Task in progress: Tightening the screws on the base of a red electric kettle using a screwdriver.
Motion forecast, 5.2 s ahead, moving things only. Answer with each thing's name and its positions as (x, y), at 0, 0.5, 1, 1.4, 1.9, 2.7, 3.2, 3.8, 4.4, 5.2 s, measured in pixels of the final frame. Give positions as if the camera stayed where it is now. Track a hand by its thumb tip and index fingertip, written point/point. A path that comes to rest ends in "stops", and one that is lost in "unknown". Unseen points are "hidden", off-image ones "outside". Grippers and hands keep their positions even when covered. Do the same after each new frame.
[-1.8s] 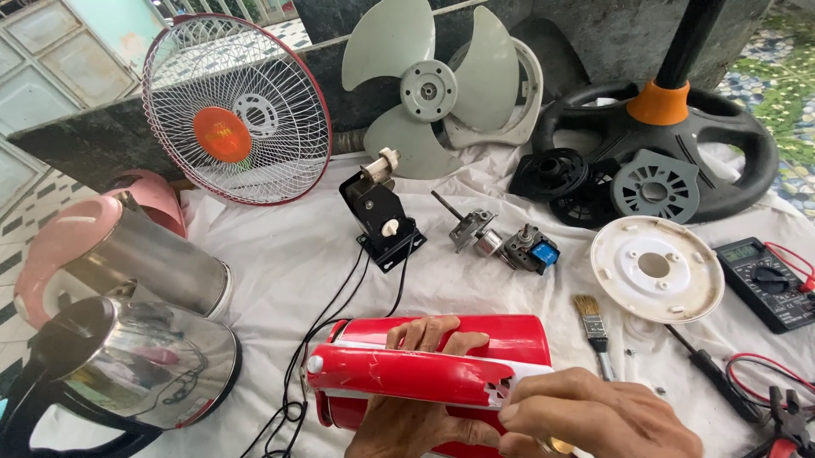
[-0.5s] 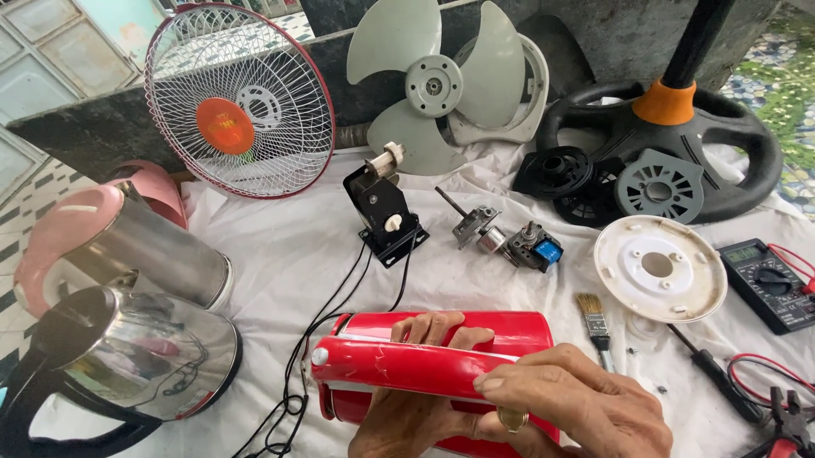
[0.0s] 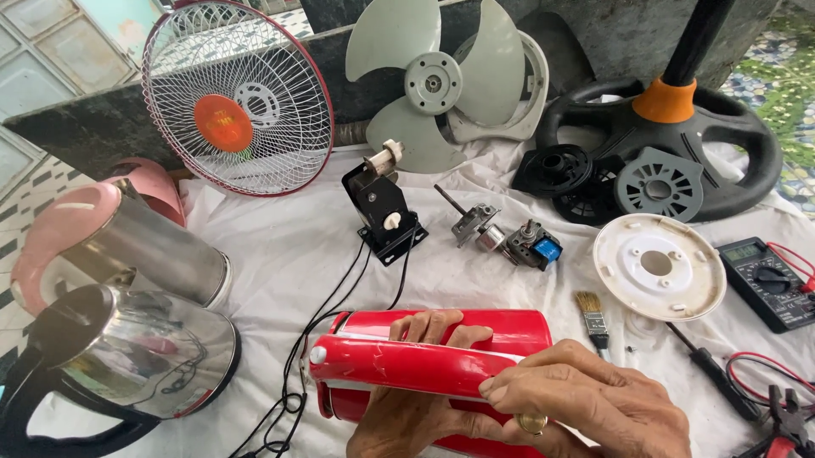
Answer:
screwdriver with brass end cap: (531, 421) (529, 434) (520, 425) (515, 419) (519, 399) (518, 407) (518, 412) (514, 408) (514, 421) (512, 431)
right hand: (499, 424)/(496, 389) (509, 437)/(482, 403) (503, 450)/(477, 397) (514, 414)/(484, 393) (487, 413)/(509, 367) (506, 434)/(485, 394) (497, 426)/(502, 378) (496, 413)/(506, 376) (507, 419)/(484, 400) (508, 427)/(474, 405)

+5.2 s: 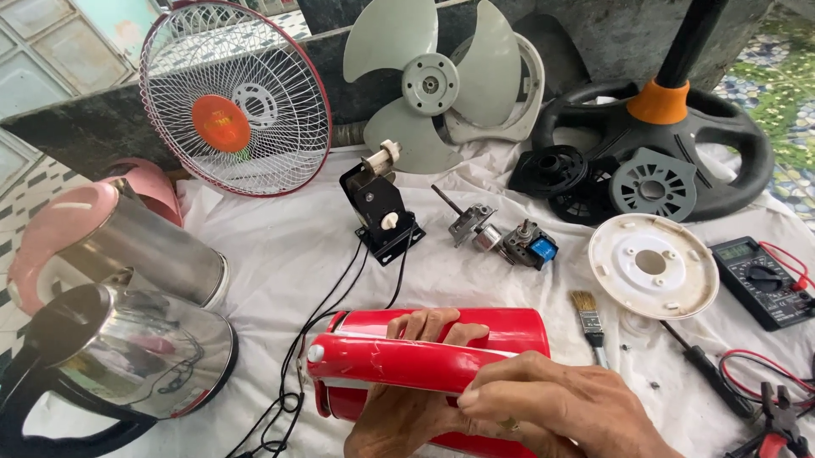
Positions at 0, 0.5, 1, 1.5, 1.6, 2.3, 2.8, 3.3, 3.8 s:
screwdriver with brass end cap: (507, 424) (502, 403) (551, 426) (520, 410) (514, 410) (509, 412) (508, 414) (505, 409) (508, 405)
right hand: (503, 420)/(469, 398) (474, 413)/(493, 368) (495, 427)/(515, 398) (483, 419)/(506, 376) (481, 416)/(499, 381) (466, 403)/(499, 398) (479, 423)/(476, 387) (493, 401)/(480, 381) (473, 409)/(493, 378)

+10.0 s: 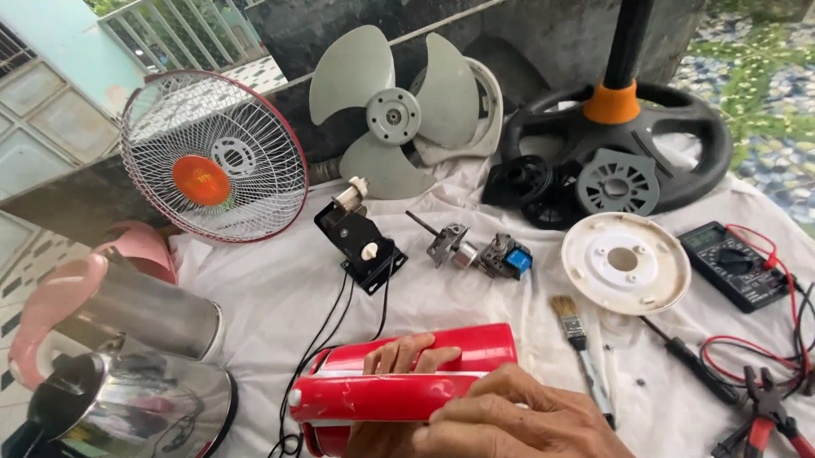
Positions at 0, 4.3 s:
right hand: (463, 441)/(428, 426) (466, 437)/(450, 384)

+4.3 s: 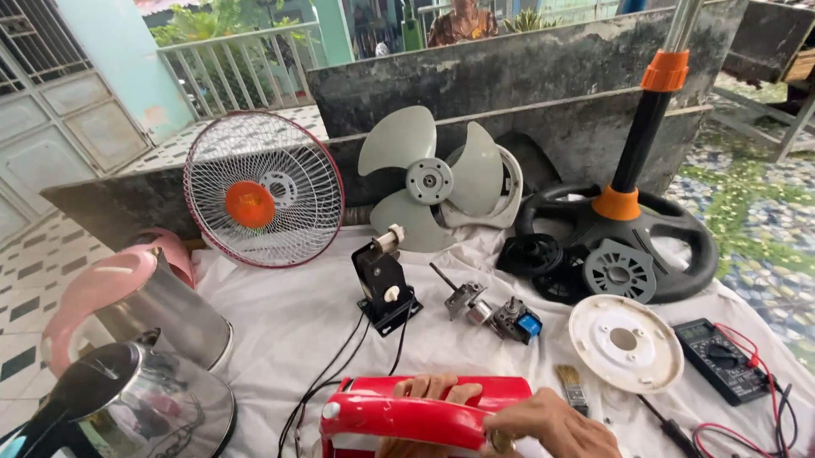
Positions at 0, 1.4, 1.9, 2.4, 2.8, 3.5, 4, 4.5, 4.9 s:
red electric kettle: (428, 421) hidden (427, 387) (426, 420) stops

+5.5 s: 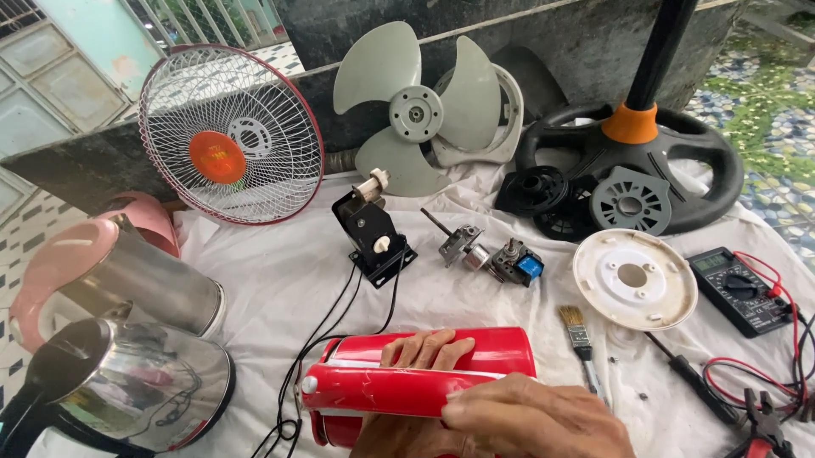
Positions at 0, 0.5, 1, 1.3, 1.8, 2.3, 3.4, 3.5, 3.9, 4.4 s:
left hand: (483, 392)/(469, 345) (486, 401)/(469, 343) (484, 396)/(467, 341) (484, 401)/(468, 343) (481, 399)/(468, 342) (488, 398)/(472, 343) (494, 413)/(471, 344) (500, 418)/(473, 345) (493, 413)/(471, 344) (495, 421)/(472, 343)
right hand: (468, 447)/(452, 412) (480, 445)/(485, 412) (463, 443)/(463, 409) (473, 432)/(472, 409) (455, 428)/(470, 407) (456, 439)/(450, 403) (485, 424)/(481, 408) (492, 423)/(477, 414) (469, 442)/(468, 413) (479, 434)/(470, 405)

